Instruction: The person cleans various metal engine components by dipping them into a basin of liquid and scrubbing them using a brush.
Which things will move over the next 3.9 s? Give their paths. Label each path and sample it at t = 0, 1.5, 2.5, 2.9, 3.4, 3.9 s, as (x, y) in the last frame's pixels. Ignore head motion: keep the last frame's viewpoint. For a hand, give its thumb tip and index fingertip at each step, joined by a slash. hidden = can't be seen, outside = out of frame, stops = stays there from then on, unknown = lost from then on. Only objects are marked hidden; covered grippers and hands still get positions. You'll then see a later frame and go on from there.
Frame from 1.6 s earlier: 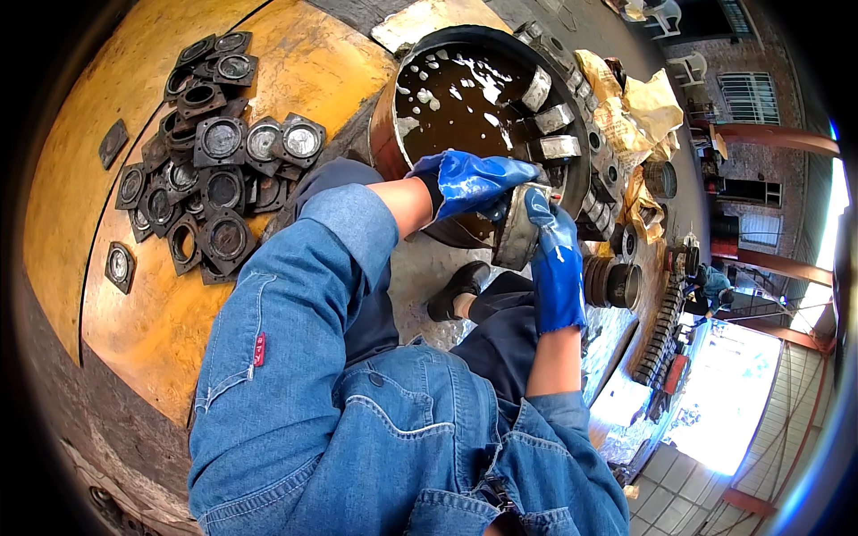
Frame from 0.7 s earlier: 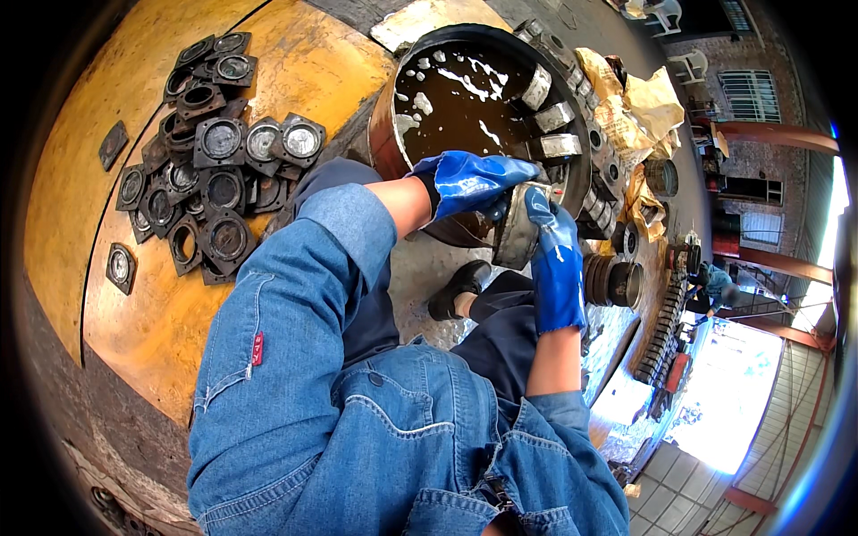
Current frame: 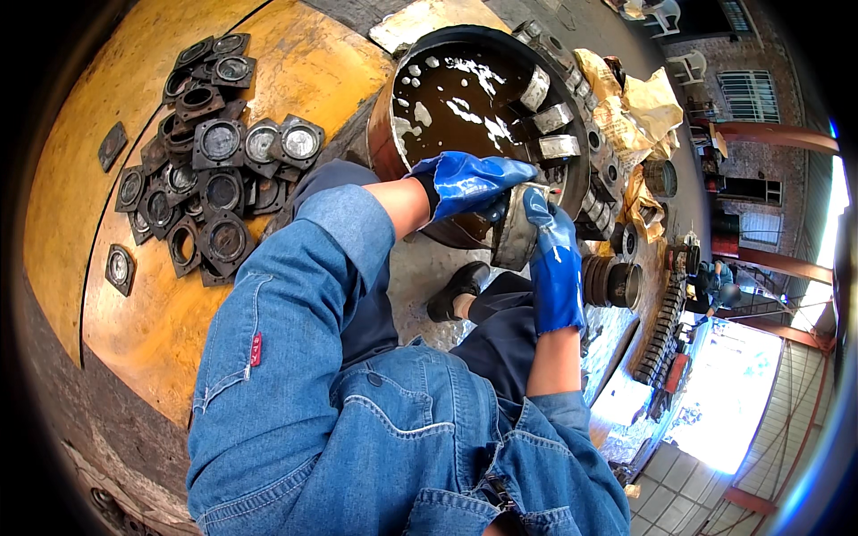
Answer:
left hand: (530, 176)/(534, 177) (536, 173)/(537, 177) (536, 173)/(536, 179) (535, 172)/(535, 177) (534, 169)/(536, 190) (536, 170)/(539, 193)

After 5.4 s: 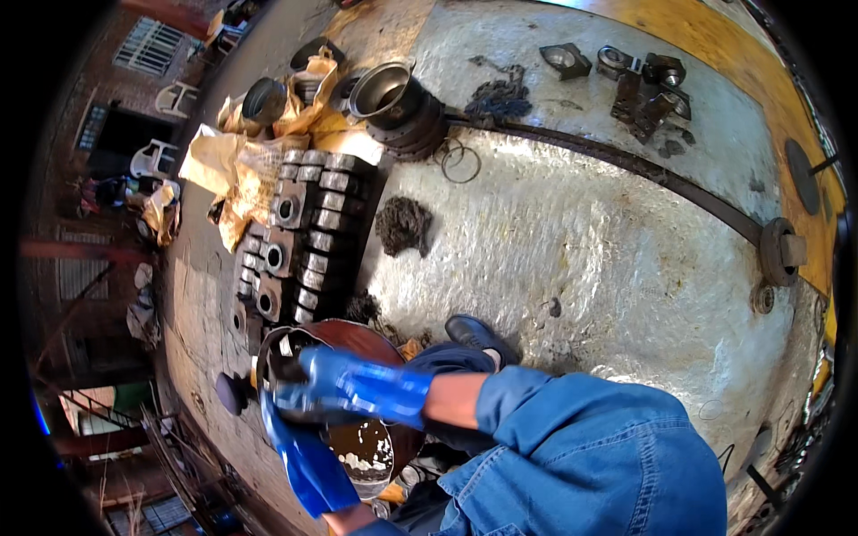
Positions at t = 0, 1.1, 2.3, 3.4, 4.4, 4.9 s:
square metal bearing housing: (284, 364) (295, 330) hidden hidden hidden hidden
square metal bearing housing: (303, 365) (303, 365) (312, 351) (338, 429) (373, 439) (364, 433)
left hand: (265, 392)/(294, 382) (322, 456)/(346, 451) (322, 466)/(331, 453) (316, 471)/(327, 454) (313, 475)/(320, 461) (324, 457)/(337, 440)
right hand: (293, 402)/(304, 388) (307, 312)/(307, 305) (301, 338)/(326, 326) (322, 426)/(337, 410) (353, 446)/(349, 434) (401, 387)/(398, 376)

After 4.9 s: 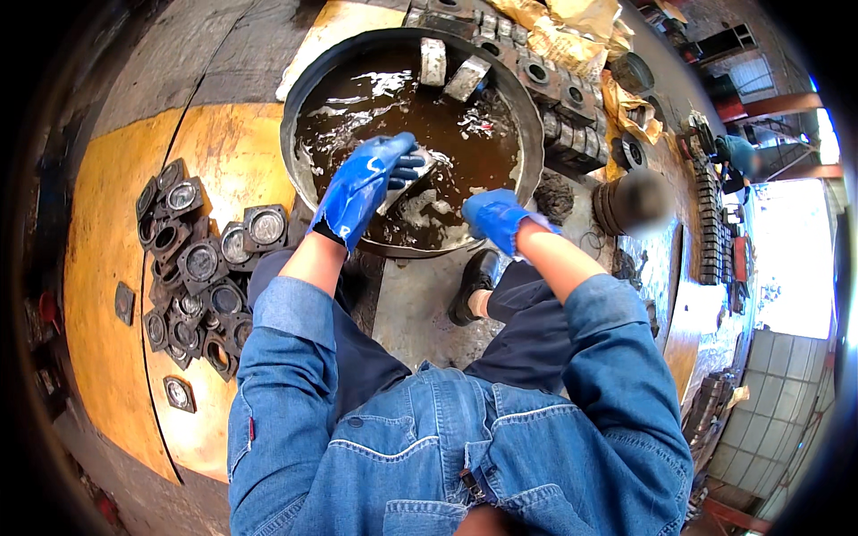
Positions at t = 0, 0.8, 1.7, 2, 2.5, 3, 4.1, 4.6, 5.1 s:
square metal bearing housing: (408, 181) (406, 180) (391, 178) (369, 164) (397, 158) (392, 155) (366, 168) stops
thin metal scraper tool: hidden (447, 171) (427, 196) (417, 174) (436, 194) (430, 184) (401, 191) (389, 201) (405, 203)
left hand: (411, 136)/(420, 152) (405, 137)/(422, 153) (388, 206)/(372, 159) (373, 186)/(344, 162) (392, 192)/(360, 161) (389, 192)/(357, 158) (359, 185)/(336, 154) stops
right hand: (475, 227)/(478, 219) (466, 188)/(465, 167) (447, 199)/(453, 205) (434, 184)/(434, 188) (446, 201)/(448, 203) (447, 206)/(447, 203) (431, 220)/(426, 214) (426, 217)/(423, 214) (433, 226)/(427, 223)

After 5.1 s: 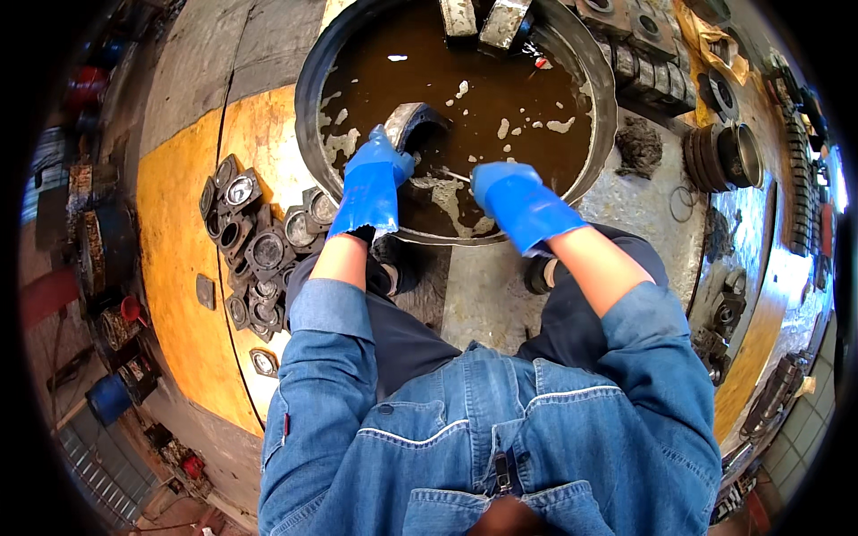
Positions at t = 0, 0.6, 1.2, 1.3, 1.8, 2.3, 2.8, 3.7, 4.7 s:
square metal bearing housing: (416, 131) (417, 130) (417, 121) (414, 123) (415, 124) (422, 125) (396, 137) (402, 138) (409, 145)
red-handled scrub brush: (542, 63) (542, 63) (542, 63) (542, 63) (542, 63) (543, 70) (436, 125) (459, 122) (452, 173)
left hand: (405, 159)/(373, 127) (405, 160)/(375, 129) (423, 132)/(399, 131) (415, 123)/(405, 130) (401, 118)/(410, 131) (395, 128)/(398, 138) (371, 119)/(383, 136) (370, 130)/(381, 135) (377, 134)/(378, 124)
right hand: (490, 200)/(485, 194) (488, 205)/(489, 199) (548, 221)/(551, 215) (546, 222)/(546, 215) (528, 97)/(537, 105) (518, 84)/(508, 84) (444, 128)/(434, 120) (477, 108)/(470, 114) (445, 166)/(445, 170)

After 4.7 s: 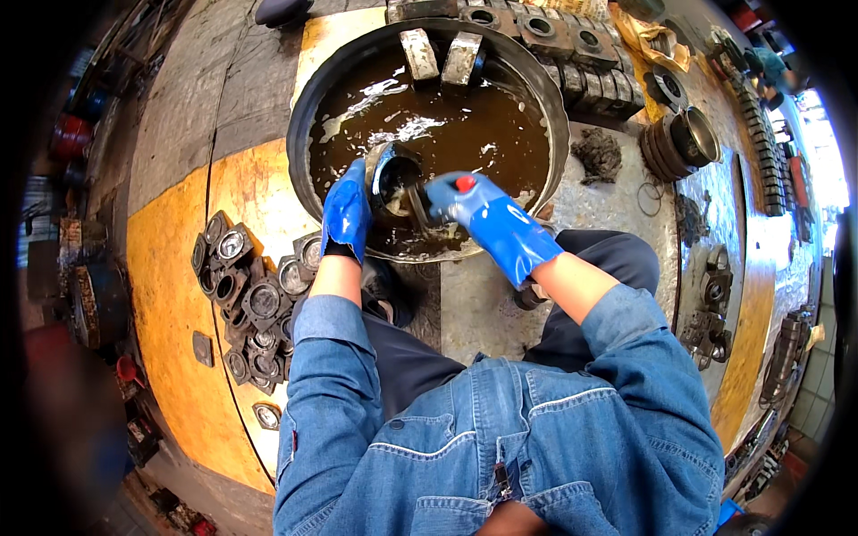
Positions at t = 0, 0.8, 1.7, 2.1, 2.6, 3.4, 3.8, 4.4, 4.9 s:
square metal bearing housing: (391, 181) (390, 179) (358, 200) (378, 181) (376, 178) (364, 188) (369, 191) (380, 178) (387, 175)
red-handled scrub brush: (433, 198) (464, 178) (393, 158) hidden hidden (405, 182) (387, 167) (387, 183) (388, 196)
left hand: (363, 173)/(362, 165) (365, 169)/(362, 175) (337, 196)/(333, 173) (353, 168)/(362, 167) (352, 164)/(371, 169) (348, 195)/(349, 182) (346, 171)/(359, 172) (361, 166)/(372, 169) (368, 164)/(380, 168)
right hand: (426, 194)/(426, 199) (465, 167)/(462, 182) (393, 175)/(378, 174) (401, 212)/(404, 207) (393, 206)/(392, 202) (401, 169)/(391, 172) (395, 198)/(393, 188) (399, 215)/(403, 210) (399, 213)/(400, 211)

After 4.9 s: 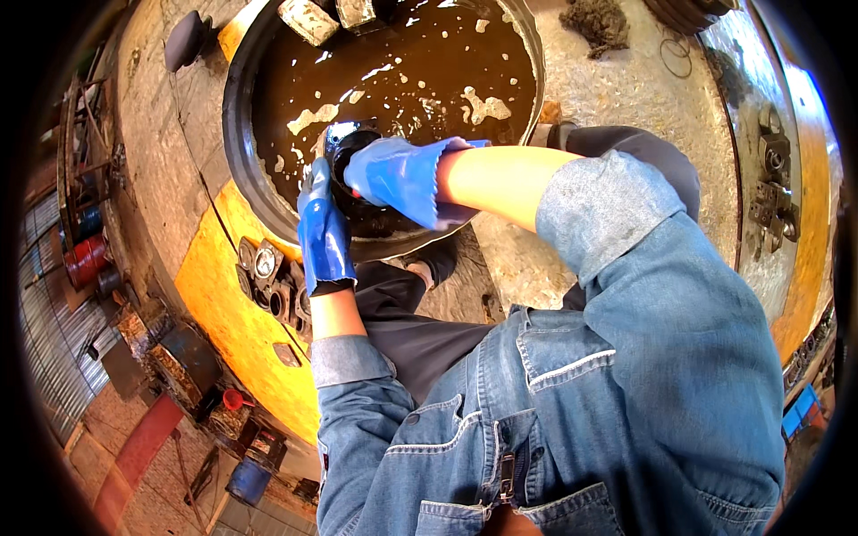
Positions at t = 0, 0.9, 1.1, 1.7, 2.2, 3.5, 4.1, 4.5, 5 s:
square metal bearing housing: (346, 158) (348, 176) (341, 171) (349, 160) (356, 167) (345, 160) (355, 167) (356, 166) (348, 158)
red-handled scrub brush: (351, 188) (348, 145) (330, 172) (352, 150) (372, 132) hidden (354, 146) (373, 147) (373, 197)
right hand: (376, 193)/(380, 185) (369, 167)/(361, 149) (385, 194)/(381, 189) (371, 188)/(373, 179) (371, 171)/(361, 155) (368, 188)/(368, 177) (356, 164)/(356, 170) (363, 167)/(366, 144) (384, 190)/(383, 182)

